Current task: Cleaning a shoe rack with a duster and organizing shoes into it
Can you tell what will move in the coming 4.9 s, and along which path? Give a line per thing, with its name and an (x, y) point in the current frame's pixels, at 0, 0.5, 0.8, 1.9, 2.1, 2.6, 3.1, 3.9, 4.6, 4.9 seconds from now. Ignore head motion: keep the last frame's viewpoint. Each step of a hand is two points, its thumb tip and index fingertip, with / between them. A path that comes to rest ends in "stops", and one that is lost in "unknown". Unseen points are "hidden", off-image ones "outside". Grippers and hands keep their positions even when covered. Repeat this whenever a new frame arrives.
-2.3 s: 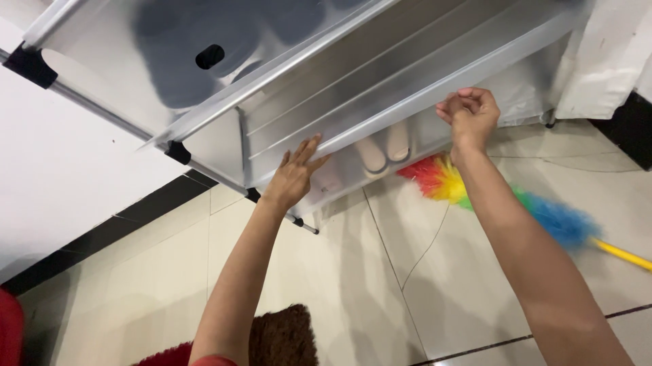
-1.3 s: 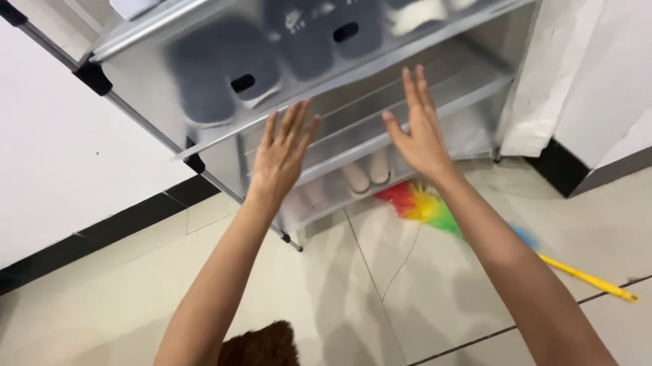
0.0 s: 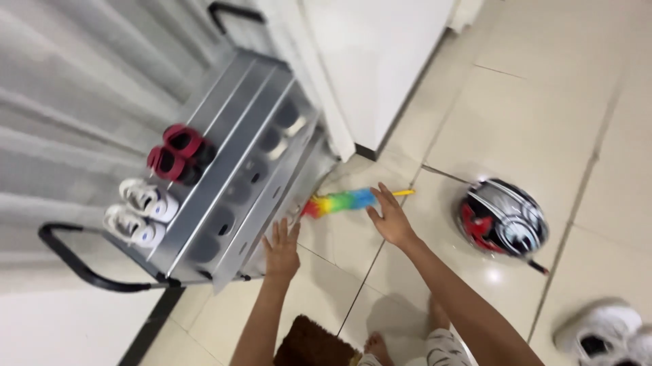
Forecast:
white sneaker: (597, 329) (597, 329) (597, 329) (609, 256) (606, 253) (600, 250) (592, 261) outside (536, 255) (426, 314)
white sneaker: (634, 352) (634, 352) (634, 352) (645, 285) (635, 282) (635, 281) (626, 287) outside (615, 222) (473, 249)
left hand: (290, 250)/(295, 222) (461, 256)/(464, 222) (537, 285)/(544, 256) (569, 287)/(574, 273) (571, 287)/(572, 273) (577, 284)/(570, 276) (573, 278)/(562, 264) outside (569, 319)/(554, 319) (480, 347)/(470, 352)
right hand: (369, 207)/(372, 188) (571, 255)/(585, 241) outside (594, 304)/(616, 298) (583, 297)/(591, 297) (584, 293)/(592, 293) (594, 303)/(601, 304) outside (616, 310)/(625, 286) (512, 318)/(508, 285)

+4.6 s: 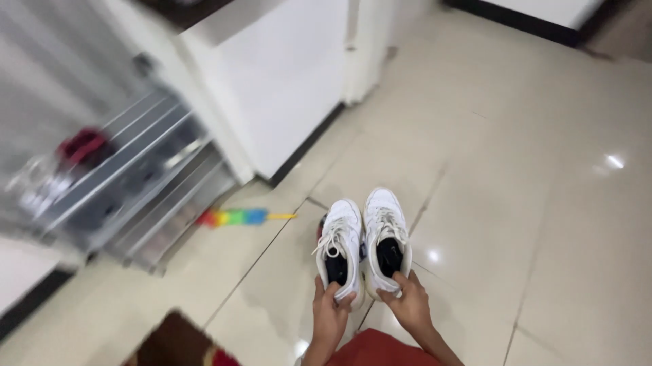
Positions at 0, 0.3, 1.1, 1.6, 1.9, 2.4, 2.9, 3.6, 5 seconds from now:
white sneaker: (339, 251) (267, 282) (136, 292) (141, 268) (145, 262) (138, 251) (128, 258) (103, 259) (98, 254)
white sneaker: (387, 242) (311, 247) (179, 251) (160, 234) (165, 234) (160, 224) (153, 227) (129, 233) (133, 229)
left hand: (352, 293)/(346, 293) (300, 308)/(295, 311) (178, 307)/(170, 309) (176, 283)/(164, 285) (175, 274)/(168, 274) (169, 259)/(163, 260) (158, 264)/(153, 266) (126, 262)/(118, 262) (121, 255)/(99, 255)
right hand: (380, 292)/(389, 280) (324, 292)/(329, 274) (200, 281)/(203, 264) (183, 255)/(178, 246) (183, 251)/(182, 243) (182, 242)/(185, 235) (173, 241)/(176, 235) (141, 243)/(141, 235) (141, 239)/(134, 223)

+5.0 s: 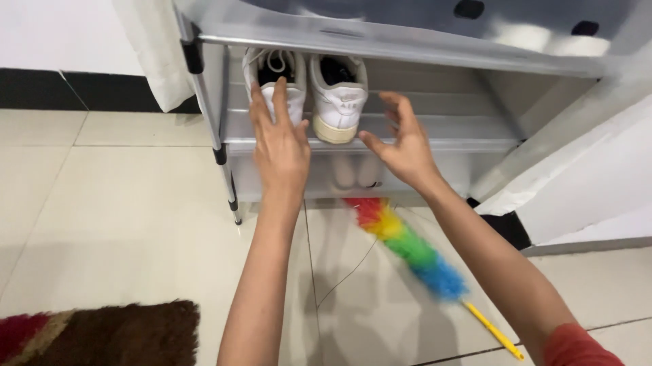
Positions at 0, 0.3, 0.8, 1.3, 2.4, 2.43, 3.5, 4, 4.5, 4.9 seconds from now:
white sneaker: (273, 86) (293, 106) stops
translucent plastic shoe rack flap: (407, 45) (407, 45) (495, 69) (505, 82) (437, 127) (436, 127) (464, 124) stops
translucent plastic shoe rack flap: (362, 175) (362, 175) (362, 175) (362, 175) (362, 175) (362, 175) (362, 175) (352, 202) (374, 204) (399, 173)
left hand: (302, 127)/(282, 82) (349, 119)/(342, 95) (441, 91)/(465, 53) (418, 100)/(442, 76) (355, 165)/(363, 158) (354, 164)/(362, 158) (359, 208)/(360, 193) (311, 216)/(302, 212) (324, 215)/(327, 211) (340, 177)/(346, 174)
right hand: (361, 138)/(386, 95) (423, 139)/(448, 101) (571, 112)/(606, 69) (562, 113)/(570, 94) (443, 164)/(449, 166) (442, 163)/(447, 165) (399, 216)/(399, 207) (400, 217)/(395, 217) (434, 218)/(420, 216) (479, 188)/(459, 180)

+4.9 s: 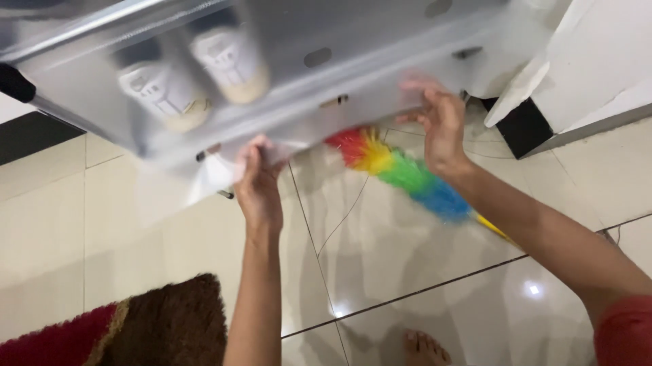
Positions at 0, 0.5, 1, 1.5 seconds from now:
translucent plastic shoe rack flap: (331, 107) (295, 40) (292, 46) (280, 52)
left hand: (250, 150)/(260, 141) (195, 65)/(217, 46) (274, 98)/(257, 85) (259, 82)/(253, 66)
right hand: (433, 91)/(407, 88) (361, 84)/(353, 49) (354, 66)/(347, 34) (358, 55)/(359, 33)

